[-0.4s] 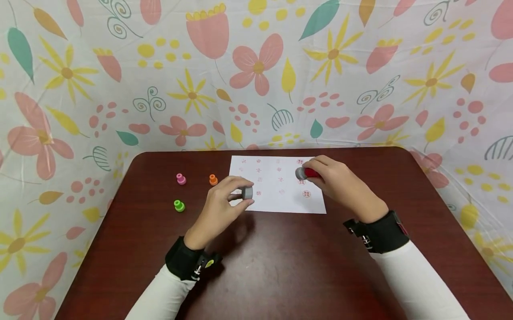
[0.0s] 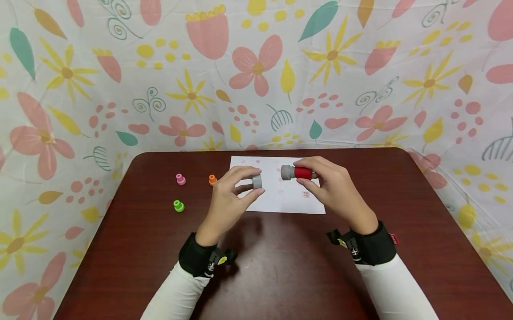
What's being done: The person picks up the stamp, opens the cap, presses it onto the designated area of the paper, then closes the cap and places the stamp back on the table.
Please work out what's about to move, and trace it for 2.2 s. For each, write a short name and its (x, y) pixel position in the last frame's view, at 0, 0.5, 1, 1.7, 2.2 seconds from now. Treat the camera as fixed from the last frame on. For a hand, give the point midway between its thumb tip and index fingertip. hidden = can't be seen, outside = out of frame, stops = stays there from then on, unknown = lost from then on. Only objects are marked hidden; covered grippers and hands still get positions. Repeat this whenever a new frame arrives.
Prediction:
red and gray stamp: (297, 172) (287, 175) (286, 181) (284, 183) (271, 183)
left hand: (270, 182) (278, 179) (280, 182) (281, 184) (274, 185)
right hand: (304, 175) (294, 177) (288, 183) (284, 186) (276, 186)

